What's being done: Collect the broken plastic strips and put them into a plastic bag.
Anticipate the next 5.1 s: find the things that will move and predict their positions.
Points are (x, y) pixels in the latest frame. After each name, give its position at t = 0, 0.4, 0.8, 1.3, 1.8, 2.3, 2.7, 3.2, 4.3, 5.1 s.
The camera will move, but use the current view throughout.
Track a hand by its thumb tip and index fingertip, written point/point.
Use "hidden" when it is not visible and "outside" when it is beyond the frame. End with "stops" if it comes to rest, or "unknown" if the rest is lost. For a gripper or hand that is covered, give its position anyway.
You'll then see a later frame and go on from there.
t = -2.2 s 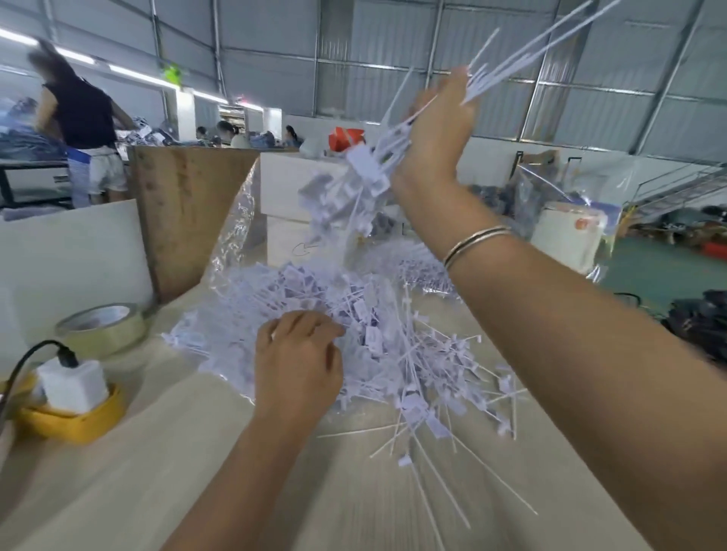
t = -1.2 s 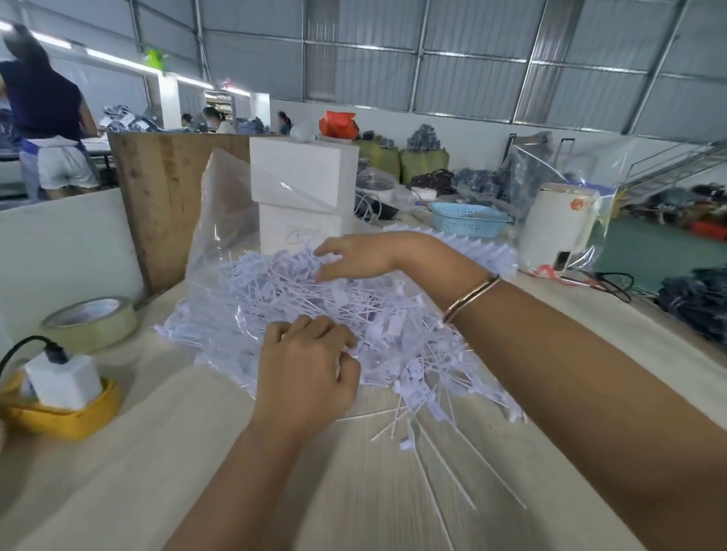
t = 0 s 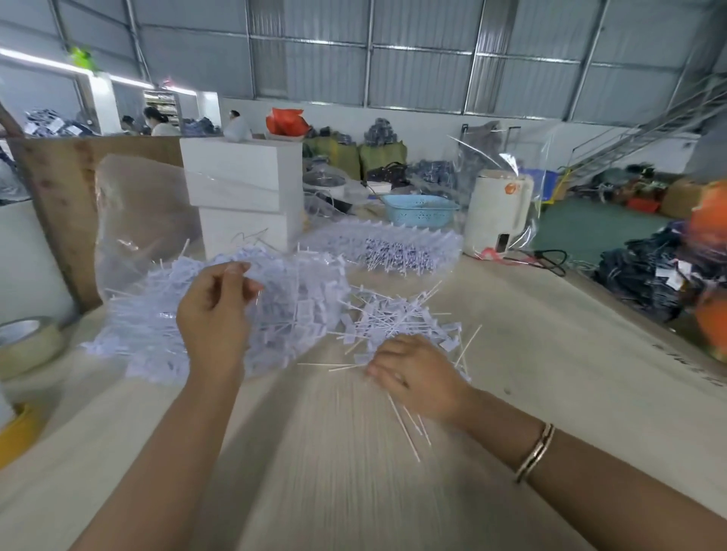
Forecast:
clear plastic bag of white strips: (210, 290) (212, 272) (220, 267) (213, 294) (217, 307) (217, 307) (217, 307) (217, 307) (217, 307) (210, 304)
bunch of white plastic strips: (403, 326) (383, 330) (402, 331) (431, 349) (430, 355) (425, 351) (420, 348) (419, 345) (410, 351) (433, 280)
left hand: (231, 266)/(248, 266) (210, 269)/(225, 265) (192, 256)/(205, 249) (278, 314)/(294, 305) (423, 394)/(402, 351) (425, 387)/(381, 341) (388, 363)/(362, 347) (386, 362)/(369, 351) (412, 371)/(377, 325) (334, 330)/(362, 327)
right hand: (368, 366)/(364, 367) (361, 295)/(364, 282) (366, 319)/(364, 305) (429, 316)/(411, 300) (437, 337)/(420, 332) (465, 365)/(439, 335) (450, 317)/(446, 318) (461, 333)/(449, 331) (373, 329)/(387, 337) (421, 271)/(425, 285)

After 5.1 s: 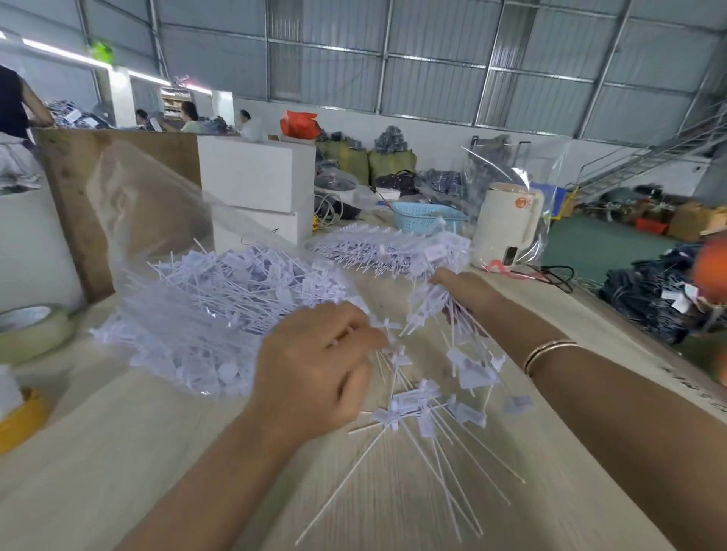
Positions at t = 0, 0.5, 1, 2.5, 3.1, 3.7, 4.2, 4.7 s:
clear plastic bag of white strips: (222, 301) (227, 298) (220, 292) (241, 311) stops
bunch of white plastic strips: (445, 290) (343, 227) (310, 286) hidden hidden hidden hidden hidden
small bunch of white plastic strips: (426, 409) (426, 409) (426, 409) (426, 409) (420, 402) (409, 389) (414, 374) (407, 383)
left hand: (347, 334)/(375, 332) (282, 353)/(288, 366) (267, 345)/(273, 362) (218, 307)/(200, 265) (415, 463)/(409, 403) (433, 425)/(387, 363) (412, 402)/(373, 360) (426, 420)/(372, 365)
right hand: (431, 279)/(434, 294) (318, 215)/(337, 219) (275, 271)/(282, 283) (357, 249)/(362, 263) (415, 369)/(403, 364) (358, 337)/(358, 331) (436, 354)/(448, 337) (411, 329)/(411, 315)

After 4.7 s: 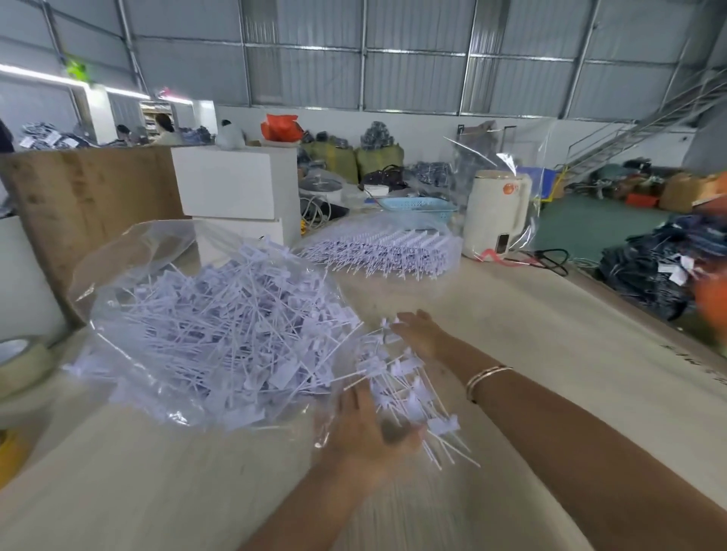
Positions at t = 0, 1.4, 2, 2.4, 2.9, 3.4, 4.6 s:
small bunch of white plastic strips: (403, 386) (405, 384) (399, 369) (422, 356) (474, 336) (427, 355) (417, 380)
left hand: (424, 424)/(366, 370) (401, 401)/(377, 374) (404, 418)/(393, 387) (376, 401)/(381, 393) (369, 412)/(370, 418) (378, 396)/(383, 408) (426, 414)/(417, 396)
right hand: (405, 328)/(405, 314) (414, 370)/(443, 391) (388, 374)/(401, 371) (420, 362)/(420, 365) (464, 337)/(462, 340) (428, 373)/(431, 372) (385, 381)/(400, 381)

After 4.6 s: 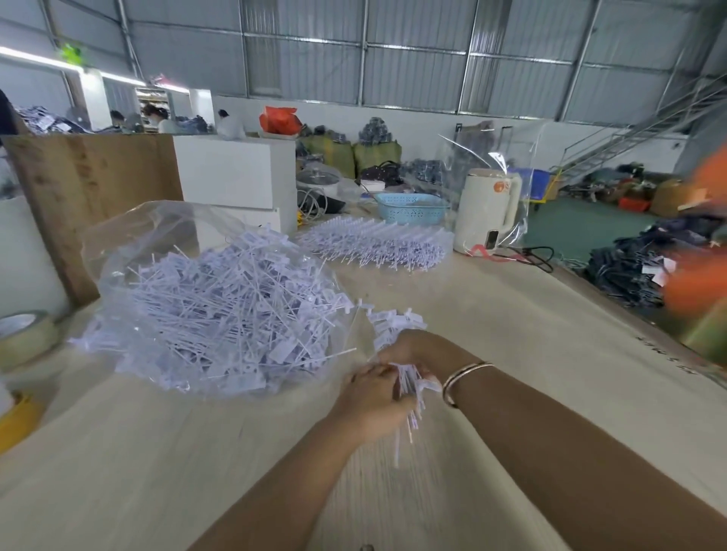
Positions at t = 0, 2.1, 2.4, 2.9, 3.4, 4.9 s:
clear plastic bag of white strips: (218, 304) (218, 304) (218, 304) (218, 304) (218, 304) (206, 294)
small bunch of white plastic strips: (403, 358) (380, 329) (382, 334) (404, 321) (367, 324) (285, 340)
left hand: (410, 390)/(403, 375) (375, 343)/(391, 336) (392, 365)/(400, 344) (404, 377)/(415, 374) (390, 395)/(399, 387) (234, 303)/(234, 268)
right hand: (374, 360)/(388, 361) (363, 336)/(370, 332) (383, 344)/(390, 347) (401, 321)/(399, 333) (373, 328)/(383, 323) (235, 322)/(241, 277)

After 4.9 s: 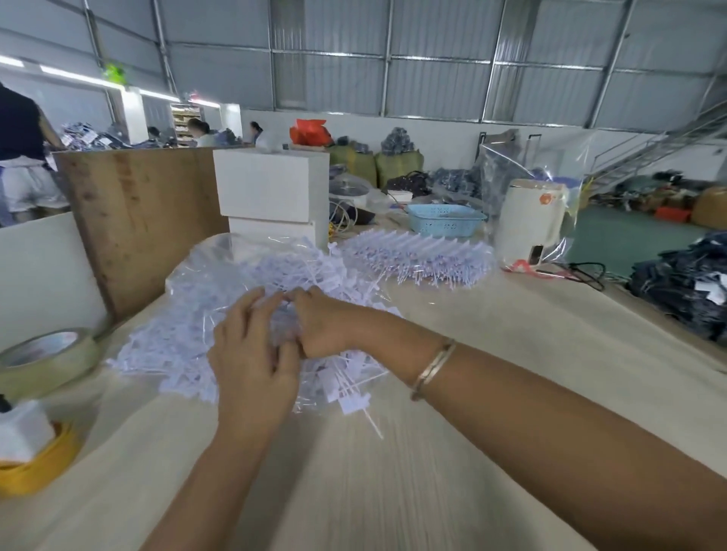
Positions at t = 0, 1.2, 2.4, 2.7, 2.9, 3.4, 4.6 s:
clear plastic bag of white strips: (250, 318) (264, 324) (254, 323) (252, 321) (251, 323) (259, 318) (267, 326)
left hand: (286, 333)/(283, 293) (346, 448)/(352, 417) (406, 362)/(404, 361) (383, 329)/(374, 334) (395, 344)/(386, 350) (382, 332)/(366, 341) (342, 253)/(340, 248)
right hand: (280, 350)/(284, 299) (404, 273)/(402, 277) (351, 352)/(334, 342) (400, 327)/(385, 316) (411, 330)/(418, 345) (397, 282)/(392, 298) (405, 257)/(382, 248)

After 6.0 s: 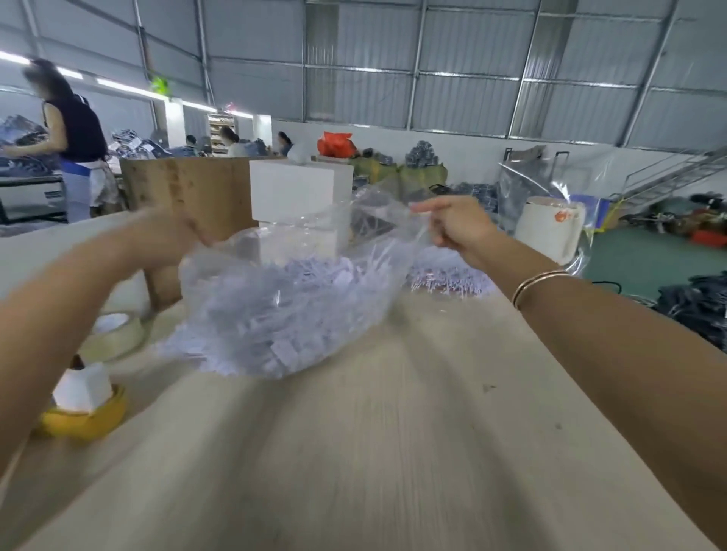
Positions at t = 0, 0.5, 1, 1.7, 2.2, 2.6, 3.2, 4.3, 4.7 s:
clear plastic bag of white strips: (290, 298) (349, 292) (407, 286) (404, 325) (394, 321) (398, 333) (401, 330) (407, 302) (410, 324)

